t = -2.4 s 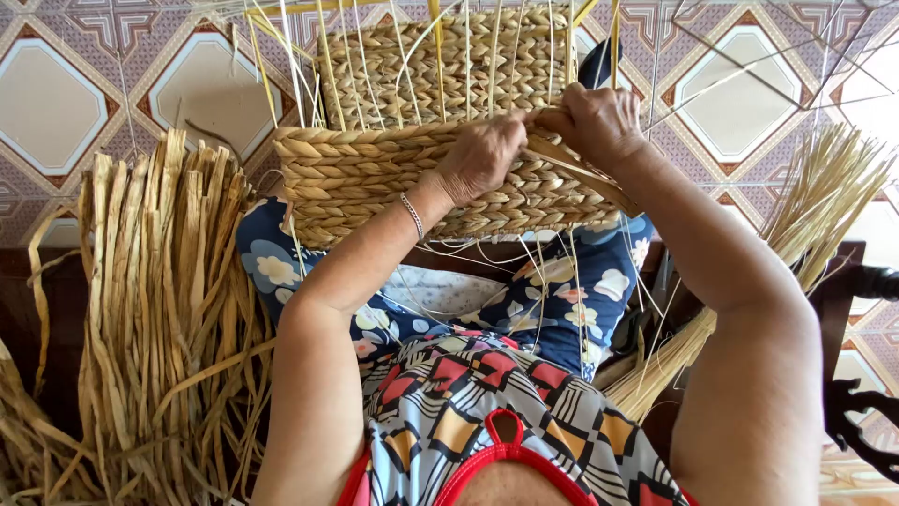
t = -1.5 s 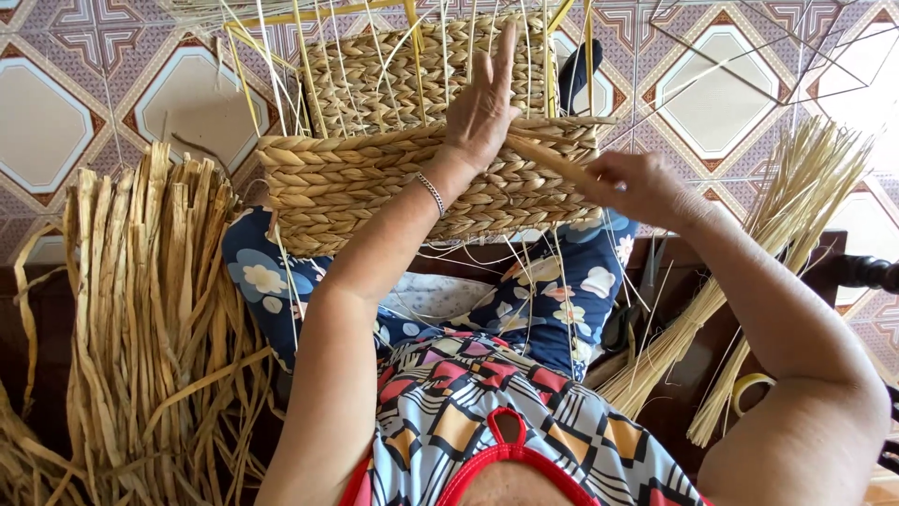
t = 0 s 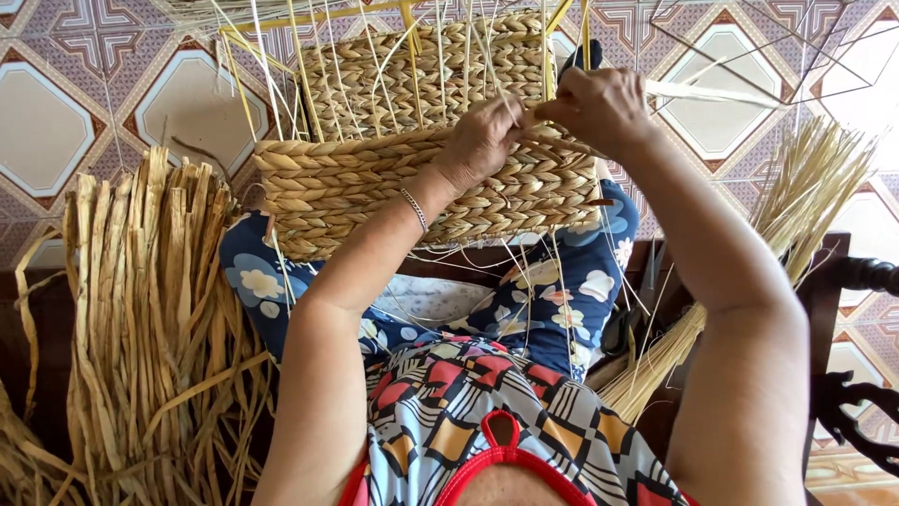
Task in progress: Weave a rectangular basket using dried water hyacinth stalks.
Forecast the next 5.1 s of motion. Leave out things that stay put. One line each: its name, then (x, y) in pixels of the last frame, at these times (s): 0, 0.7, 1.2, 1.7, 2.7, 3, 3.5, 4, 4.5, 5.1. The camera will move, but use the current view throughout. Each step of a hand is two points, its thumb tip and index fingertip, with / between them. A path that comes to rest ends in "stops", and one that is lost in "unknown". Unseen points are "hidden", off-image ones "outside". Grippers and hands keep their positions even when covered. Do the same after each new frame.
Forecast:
left hand: (528, 125)/(527, 117) (516, 92)/(523, 98) (554, 136)/(544, 131) (556, 141)/(544, 131) (540, 109)/(533, 87) (544, 124)/(539, 118) (538, 150)/(532, 152) (540, 150)/(534, 150) (523, 116)/(513, 114) (532, 156)/(521, 151)
right hand: (533, 118)/(567, 109) (549, 132)/(585, 134) (565, 130)/(579, 141) (558, 109)/(573, 114) (560, 88)/(562, 75) (550, 84)/(553, 97) (542, 118)/(551, 126) (531, 122)/(550, 112) (543, 116)/(571, 116) (534, 126)/(563, 128)

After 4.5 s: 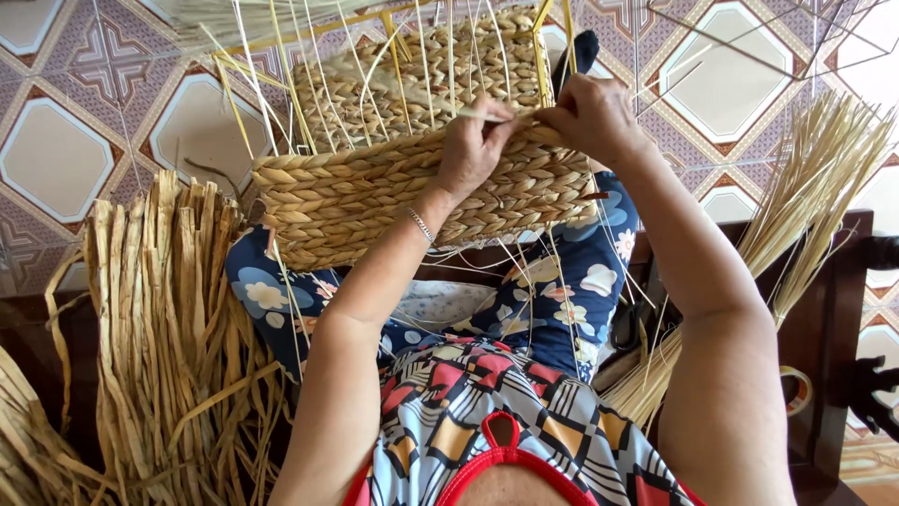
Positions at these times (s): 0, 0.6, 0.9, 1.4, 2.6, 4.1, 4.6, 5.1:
woven rectangular basket: (421, 141) (423, 141) (418, 140) (418, 139) (432, 133) (403, 139) (394, 139) (394, 139)
left hand: (515, 115)/(504, 114) (525, 155)/(513, 150) (515, 110)/(506, 109) (526, 106)/(518, 102) (213, 224)/(203, 223) (505, 101)/(500, 108) (485, 117)/(488, 123) (500, 92)/(495, 86)
right hand: (536, 114)/(565, 112) (527, 124)/(556, 125) (528, 113)/(557, 116) (555, 122)/(572, 128) (573, 95)/(587, 105) (834, 45)/(811, 33) (516, 114)/(539, 119) (538, 106)/(544, 102)

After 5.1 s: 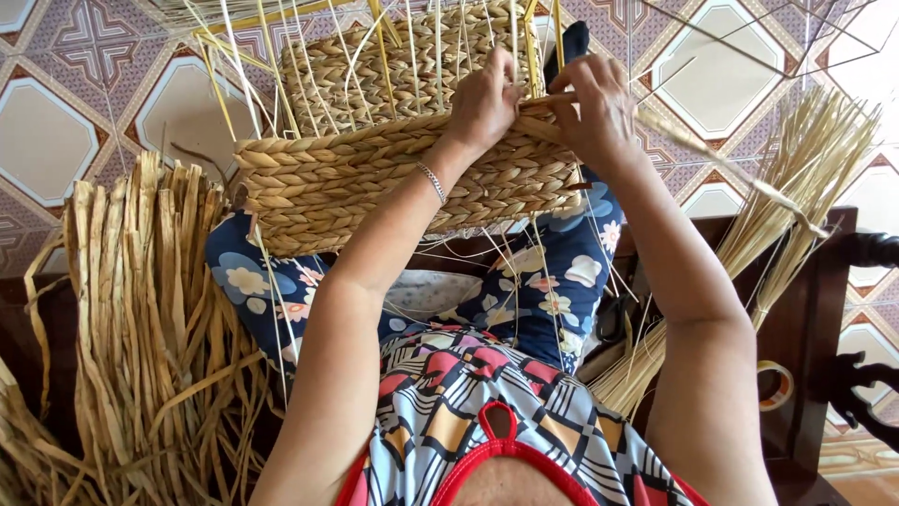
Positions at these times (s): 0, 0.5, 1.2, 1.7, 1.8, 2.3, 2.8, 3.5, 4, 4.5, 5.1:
long dried water hyacinth stalk: (702, 152) (718, 179) (662, 199) (653, 185) (662, 199) (673, 195) (647, 201) (613, 208) (593, 213) (589, 218) (581, 214)
left hand: (516, 83)/(513, 75) (525, 90)/(530, 98) (561, 131)/(531, 127) (524, 107)/(521, 111) (524, 98)/(519, 99) (518, 83)/(511, 44) (552, 119)/(552, 113) (549, 87)/(542, 84) (545, 81)/(537, 72) (546, 98)/(547, 93) (511, 69)/(482, 5)
right hand: (557, 97)/(564, 93) (565, 136)/(581, 123) (576, 85)/(590, 83) (541, 102)/(579, 98) (559, 99)/(581, 107) (812, 56)/(816, 47) (603, 77)/(627, 81) (567, 82)/(561, 70) (582, 51)/(574, 49) (613, 85)/(604, 84) (668, 104)/(663, 108)

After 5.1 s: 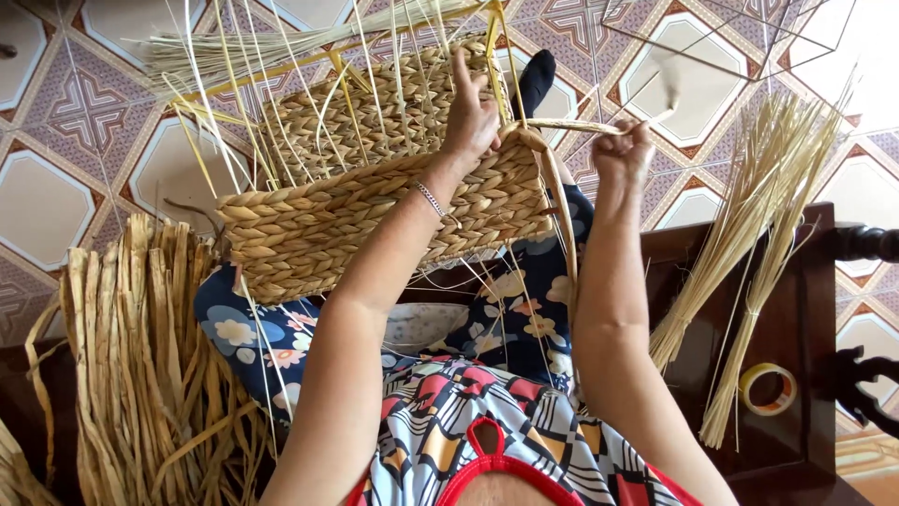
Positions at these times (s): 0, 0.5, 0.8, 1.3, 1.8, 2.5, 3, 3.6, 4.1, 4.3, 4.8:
woven rectangular basket: (385, 166) (389, 168) (387, 167) (388, 165) (385, 164) (396, 167) (408, 164) (394, 156) (407, 146) (411, 149) (418, 150)
long dried water hyacinth stalk: (567, 232) (286, 97) (334, 72) (322, 141) (425, 317) (446, 333) (461, 329) (441, 294) (422, 252) (406, 217) (426, 197)
left hand: (489, 100)/(456, 43) (534, 122)/(531, 116) (500, 111)/(508, 115) (503, 137)/(511, 132) (505, 122)/(510, 88) (521, 137)/(517, 125) (475, 175)/(489, 193) (377, 164)/(407, 192) (270, 133)/(240, 123) (263, 152)/(266, 165) (246, 132)/(250, 138)
right hand: (643, 121)/(637, 126) (550, 115)/(544, 104) (557, 150)/(565, 157) (532, 100)/(536, 106) (540, 90)/(517, 110) (542, 108)/(544, 101) (560, 111)/(576, 117) (542, 135)/(523, 105) (550, 124)/(537, 102) (551, 122)/(544, 106) (600, 107)/(589, 94)

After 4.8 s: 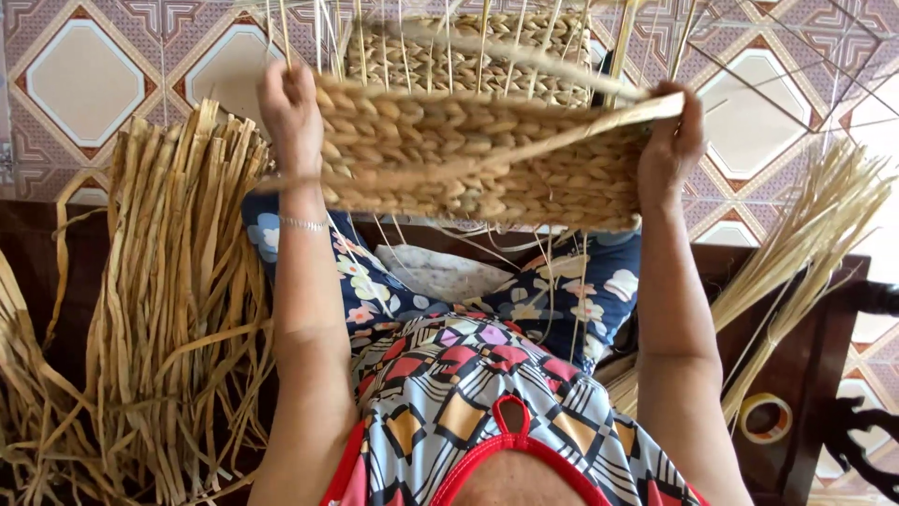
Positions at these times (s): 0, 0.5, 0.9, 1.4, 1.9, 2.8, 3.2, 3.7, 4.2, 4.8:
woven rectangular basket: (475, 115) (465, 123) (458, 124) (439, 125) (438, 124) (443, 117) (443, 116) (438, 119) (445, 115) (451, 113)
long dried water hyacinth stalk: (471, 166) (459, 182) (455, 196) (431, 223) (441, 240) (421, 162) (406, 157) (404, 164) (443, 222) (454, 192)
left hand: (301, 64)/(302, 72) (295, 76)/(287, 68) (290, 107)/(278, 97) (491, 76)/(500, 75) (584, 118)/(568, 118) (507, 140)/(510, 144) (543, 126)/(550, 120) (571, 93)/(565, 96) (513, 100)/(511, 78) (518, 152)/(520, 126)
right hand: (671, 103)/(664, 87) (639, 138)/(636, 122) (619, 137)/(615, 118) (605, 110)/(602, 102) (605, 108)/(607, 100) (586, 94)/(614, 62) (582, 107)/(574, 101) (584, 113)/(582, 104) (570, 108)/(569, 115) (553, 98)/(557, 98)

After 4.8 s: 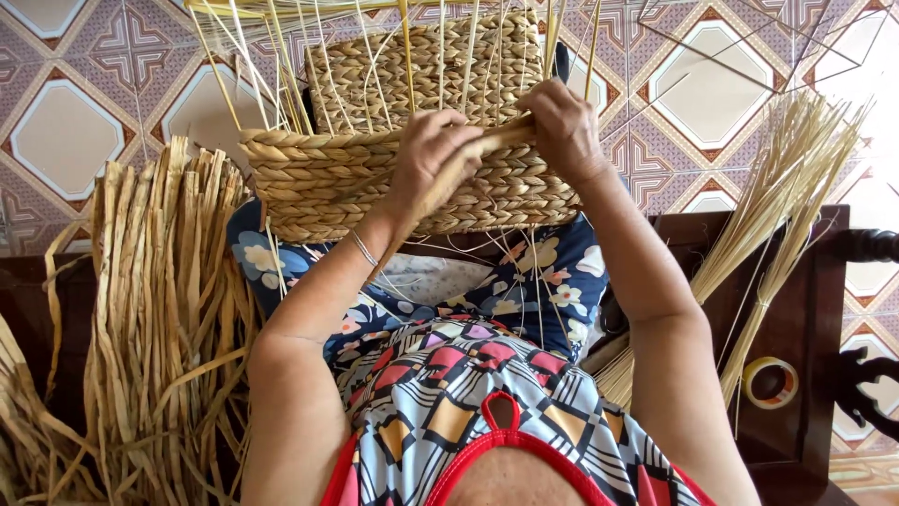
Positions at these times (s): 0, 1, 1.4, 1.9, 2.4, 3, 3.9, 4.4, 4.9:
long dried water hyacinth stalk: (428, 204) (320, 143) (346, 168) (357, 170) (398, 202) (440, 235) (501, 40) (416, 71) (336, 101)
left hand: (486, 160)/(484, 134) (507, 133)/(506, 127) (445, 138)/(449, 126) (468, 108)/(471, 95) (498, 103)/(494, 118) (438, 135)/(442, 122) (487, 92)/(495, 85) (506, 93)/(500, 98) (462, 116)/(443, 87)
right hand: (518, 102)/(522, 101) (518, 106)/(518, 119) (515, 97)/(522, 88) (509, 118)/(506, 118) (522, 109)/(526, 105) (508, 104)/(513, 116) (505, 124)/(501, 120) (514, 113)/(506, 108) (494, 115)/(497, 117)

